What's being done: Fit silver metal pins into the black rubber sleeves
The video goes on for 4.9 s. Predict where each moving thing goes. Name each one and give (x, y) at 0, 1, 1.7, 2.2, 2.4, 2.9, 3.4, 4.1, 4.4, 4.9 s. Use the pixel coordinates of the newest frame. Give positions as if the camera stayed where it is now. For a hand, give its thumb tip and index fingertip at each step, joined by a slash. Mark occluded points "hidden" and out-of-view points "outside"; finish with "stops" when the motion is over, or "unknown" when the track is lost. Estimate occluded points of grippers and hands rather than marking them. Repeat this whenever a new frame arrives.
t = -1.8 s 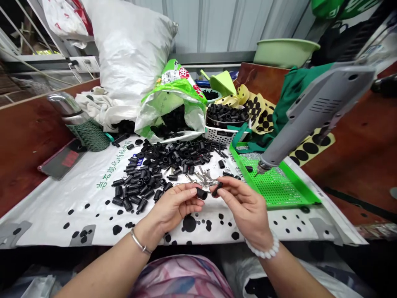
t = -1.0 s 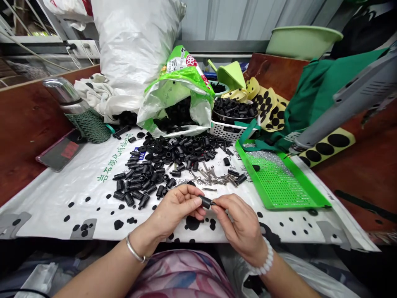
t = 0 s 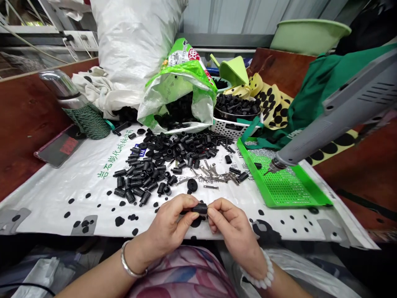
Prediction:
black rubber sleeve: (200, 209) (185, 189) (125, 174) (107, 184) (109, 186) (107, 189) stops
black rubber sleeve: (228, 159) (228, 159) (228, 159) (228, 159) (228, 159) (228, 159) (232, 158) (219, 184) (217, 191) (213, 197)
black pin with spring: hidden hidden hidden hidden hidden (233, 168) (246, 164) (232, 183) (228, 191) (223, 198)
left hand: (195, 216)/(198, 208) (185, 192)/(182, 185) (123, 182)/(119, 174) (107, 187)/(103, 184) (103, 185)/(99, 181) (178, 151)/(175, 146) (232, 160)/(231, 161) (219, 190)/(226, 180) (215, 197)/(223, 187) (212, 199)/(219, 194)
right hand: (208, 208)/(210, 217) (208, 204)/(203, 196) (219, 196)/(216, 190) (240, 183)/(237, 179) (244, 170)/(241, 169) (237, 168)/(239, 174) (252, 169)/(247, 167) (236, 189)/(230, 178) (231, 196)/(224, 188) (229, 203)/(222, 197)

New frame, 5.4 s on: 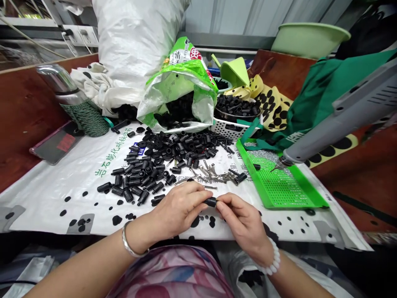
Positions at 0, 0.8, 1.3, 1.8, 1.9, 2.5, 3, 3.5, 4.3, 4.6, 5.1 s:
black rubber sleeve: (210, 202) (203, 210) (200, 207) (199, 207) (198, 206) (194, 200) (196, 204) (199, 211) (194, 213) (195, 206) (196, 206)
black pin with spring: (218, 204) (211, 214) hidden hidden hidden (203, 200) (202, 208) hidden hidden hidden hidden
left hand: (206, 204)/(215, 196) (201, 209)/(209, 210) (198, 206)/(206, 202) (192, 212)/(202, 202) (192, 210)/(202, 200) (194, 200)/(200, 197) (193, 199)/(199, 200) (192, 215)/(205, 203) (195, 199)/(188, 219) (192, 204)/(200, 201) (195, 212)/(203, 199)
right hand: (219, 205)/(216, 208) (216, 220)/(210, 217) (210, 211)/(208, 214) (202, 204)/(206, 212) (201, 202)/(205, 211) (208, 201)/(204, 197) (206, 213)/(198, 210) (205, 211)/(204, 217) (201, 218)/(196, 217) (203, 209)/(201, 216) (204, 200)/(206, 209)

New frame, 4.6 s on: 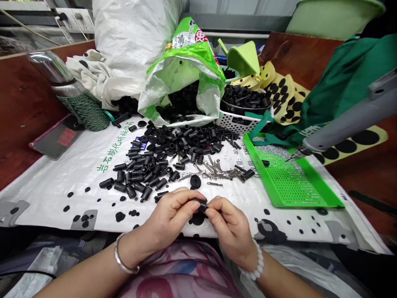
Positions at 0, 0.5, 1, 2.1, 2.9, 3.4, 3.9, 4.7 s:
black rubber sleeve: (200, 205) (201, 205) (201, 197) (207, 199) (198, 206) (203, 206) (201, 207) (104, 180)
left hand: (197, 203)/(205, 200) (201, 211)/(208, 197) (201, 204)/(204, 190) (193, 197)/(194, 195) (194, 190)/(186, 209) (193, 194)/(187, 213) (192, 196)/(187, 213) (99, 172)/(101, 177)
right hand: (209, 209)/(207, 216) (211, 199)/(212, 208) (212, 200)/(211, 203) (210, 206)/(205, 194) (207, 211)/(199, 205) (205, 210)/(202, 202) (200, 213)/(195, 208) (235, 166)/(238, 172)

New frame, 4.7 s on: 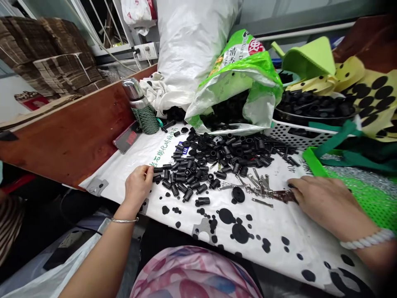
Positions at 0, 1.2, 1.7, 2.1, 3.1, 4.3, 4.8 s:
black rubber sleeve: hidden (350, 195) (336, 243) (299, 239) (281, 242) (286, 231) (292, 235)
black pin with spring: (291, 185) (352, 240) (326, 245) (295, 241) (277, 244) hidden hidden
left hand: (153, 168)/(153, 172) (326, 202)/(317, 191) (311, 245)/(315, 233) (285, 239)/(287, 230) (270, 241)/(279, 239) (266, 215)/(278, 213) (276, 242)/(284, 224)
right hand: (291, 186)/(295, 194) (366, 247)/(369, 241) (334, 256)/(335, 246) (303, 251)/(293, 243) (284, 251)/(280, 256) (284, 247)/(283, 225) (273, 236)/(267, 222)

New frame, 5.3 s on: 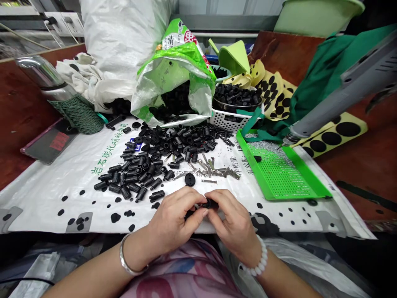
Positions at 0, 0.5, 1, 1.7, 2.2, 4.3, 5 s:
black rubber sleeve: (211, 204) (203, 204) (195, 200) (178, 209) (169, 209) (110, 163) hidden
black rubber sleeve: (257, 158) (257, 158) (257, 158) (257, 158) (257, 158) (258, 152) (219, 193)
left hand: (204, 210)/(207, 205) (195, 197)/(187, 213) (189, 187)/(181, 208) (172, 205)/(163, 217) (161, 202)/(158, 218) (111, 160)/(110, 160) (208, 140)/(207, 142)
right hand: (211, 205)/(204, 198) (207, 211)/(199, 193) (201, 206)/(190, 192) (177, 209)/(171, 212) (176, 214)/(160, 200) (250, 156)/(253, 147) (224, 197)/(219, 180)

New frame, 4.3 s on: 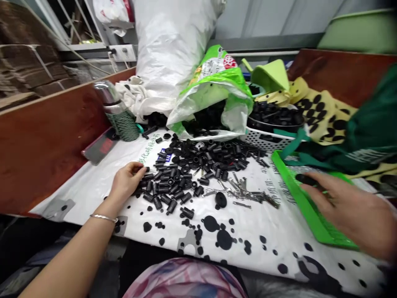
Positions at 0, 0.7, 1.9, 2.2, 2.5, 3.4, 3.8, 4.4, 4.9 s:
black rubber sleeve: (305, 180) (260, 220) (262, 212) (263, 214) (260, 220) (253, 220) (248, 221) (141, 169) (153, 163)
thin metal pin: hidden hidden (258, 202) (257, 206) (254, 208) (245, 213) (237, 214) hidden hidden
left hand: (148, 168)/(146, 167) (245, 159)/(242, 161) (261, 198)/(256, 195) (260, 203)/(254, 206) (254, 208)/(243, 222) (240, 207)/(233, 222) (249, 225)/(252, 216) (140, 172)/(138, 167) (153, 165)/(149, 165)
right hand: (300, 185)/(301, 174) (268, 229)/(260, 207) (267, 222)/(270, 205) (270, 225)/(277, 210) (269, 231)/(273, 216) (259, 228)/(252, 212) (254, 231)/(251, 215) (239, 233)/(234, 220) (254, 204)/(247, 196)

